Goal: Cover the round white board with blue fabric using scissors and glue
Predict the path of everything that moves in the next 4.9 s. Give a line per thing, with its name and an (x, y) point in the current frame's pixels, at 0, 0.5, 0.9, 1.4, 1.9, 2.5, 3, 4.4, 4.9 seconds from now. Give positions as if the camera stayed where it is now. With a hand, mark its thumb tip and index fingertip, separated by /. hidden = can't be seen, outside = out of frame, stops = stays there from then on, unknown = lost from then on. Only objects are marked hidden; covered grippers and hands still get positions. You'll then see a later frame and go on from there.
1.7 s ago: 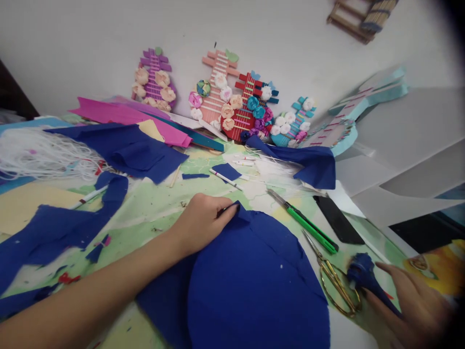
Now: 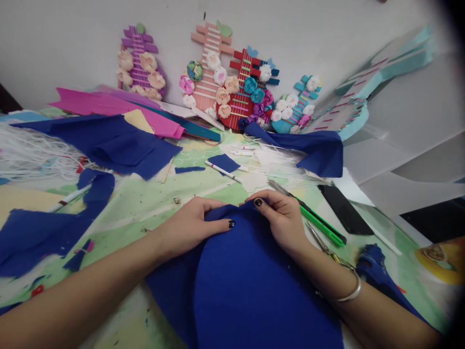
blue hot glue gun: (378, 271) (378, 271) (378, 271) (378, 271) (378, 271) (378, 271) (378, 271) (398, 284) (433, 253)
round board covered in blue fabric: (262, 286) (262, 285) (261, 287) (263, 290) (263, 293) (265, 294) (265, 295) (275, 305) (270, 295)
left hand: (236, 223)/(245, 214) (235, 222)/(239, 205) (239, 229)/(247, 216) (232, 225)/(248, 218) (229, 227)/(244, 222) (234, 233)/(244, 220) (226, 234)/(224, 236) (261, 211)/(242, 224) (252, 205)/(239, 218)
right hand: (254, 199)/(247, 202) (257, 198)/(249, 199) (257, 197)/(248, 199) (253, 206)/(248, 203) (252, 209)/(247, 208) (259, 202)/(251, 196) (271, 193)/(268, 184) (405, 303)/(402, 297) (419, 280)/(394, 287)

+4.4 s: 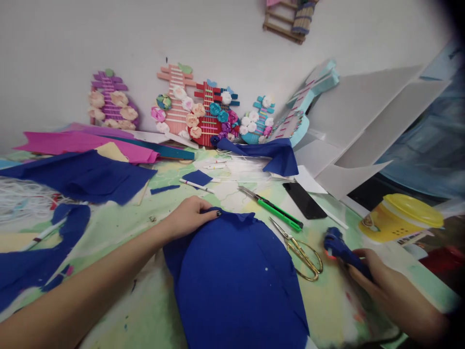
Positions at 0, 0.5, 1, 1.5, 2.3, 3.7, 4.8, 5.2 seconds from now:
blue hot glue gun: (343, 251) (333, 217) (264, 223) (261, 225) (259, 229) (265, 226) (243, 248) (256, 242)
round board covered in blue fabric: (238, 286) (235, 280) (228, 271) (225, 269) stops
left hand: (223, 213)/(210, 227) (217, 209)/(209, 222) (212, 207)/(211, 217) (210, 205)/(211, 216) stops
right hand: (347, 264)/(348, 261) (323, 237)/(320, 248) (251, 236)/(254, 249) (247, 239)/(256, 258) (246, 243)/(252, 253) (251, 237)/(259, 252) (232, 261)/(236, 273) (245, 257)/(244, 260)

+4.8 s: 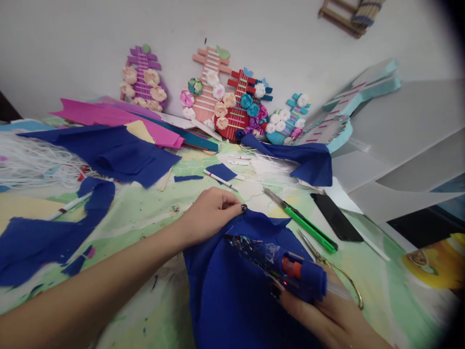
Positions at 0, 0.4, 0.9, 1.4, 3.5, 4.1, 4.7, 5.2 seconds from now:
blue hot glue gun: (285, 269) (300, 264) (358, 284) (420, 305) stops
round board covered in blue fabric: (258, 293) (257, 291) (263, 296) (264, 299) (277, 301) (280, 299) (282, 307) (283, 309)
left hand: (245, 207)/(244, 220) (244, 207)/(243, 220) (242, 209)/(231, 222) (220, 252)/(206, 231) (245, 298)/(230, 272) (242, 281)/(238, 272) (250, 282)/(246, 273) (248, 282)/(245, 272)
right hand: (277, 285)/(280, 301) (290, 282)/(284, 283) unknown

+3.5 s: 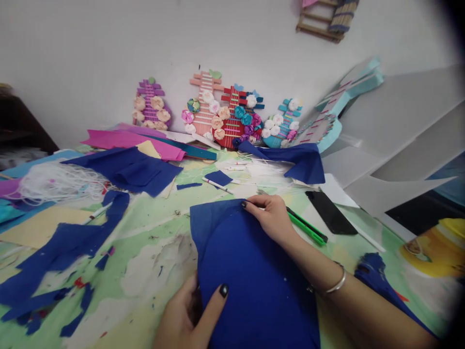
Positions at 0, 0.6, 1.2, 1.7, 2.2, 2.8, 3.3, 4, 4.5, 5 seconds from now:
round board covered in blue fabric: (256, 281) (259, 279) (259, 285) (259, 286) (259, 291) (265, 289) (251, 275) (254, 284) (250, 292) (251, 276)
left hand: (225, 275)/(220, 261) (225, 264)/(228, 261) (231, 264)/(233, 262) (230, 265)/(234, 261) (233, 265)/(236, 259) (236, 264)/(238, 258) (234, 245)/(238, 242) (235, 246)/(239, 247) (236, 215)/(232, 216) (243, 205)/(236, 215)
right hand: (244, 203)/(240, 208) (251, 210)/(245, 204) (244, 215)/(241, 202) (244, 218)/(235, 211) (256, 246)/(238, 235) (259, 227)/(253, 217) (242, 189)/(253, 205) (248, 217)/(234, 206) (251, 276)/(231, 248) (242, 303)/(224, 265)

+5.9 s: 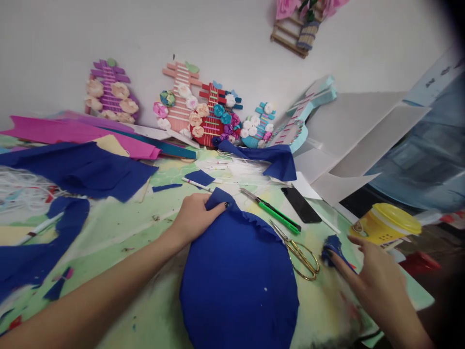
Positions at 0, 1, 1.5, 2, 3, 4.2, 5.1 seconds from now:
blue hot glue gun: (336, 255) (306, 250) (282, 246) (287, 247) (275, 253) (339, 253) (339, 253)
round board covered in blue fabric: (238, 279) (245, 276) (239, 267) (239, 267) (238, 267) (250, 277) (247, 274)
left hand: (227, 203)/(219, 215) (230, 200)/(231, 204) (232, 198)/(232, 208) (231, 200)/(223, 217) (230, 198)/(220, 218) (228, 205)/(223, 219) (233, 242)/(230, 249)

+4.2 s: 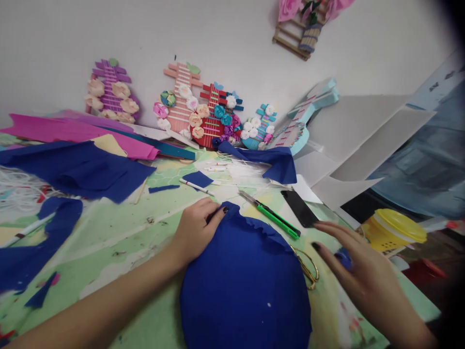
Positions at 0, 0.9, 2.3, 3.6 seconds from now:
round board covered in blue fabric: (245, 285) (241, 283) (239, 286) (248, 297)
left hand: (224, 208)/(219, 222) (228, 248)/(226, 255) (231, 253)/(227, 258) (233, 251)/(227, 257)
right hand: (319, 248)/(316, 230) (249, 222)/(234, 217) (244, 245)/(224, 237) (229, 232)/(218, 221)

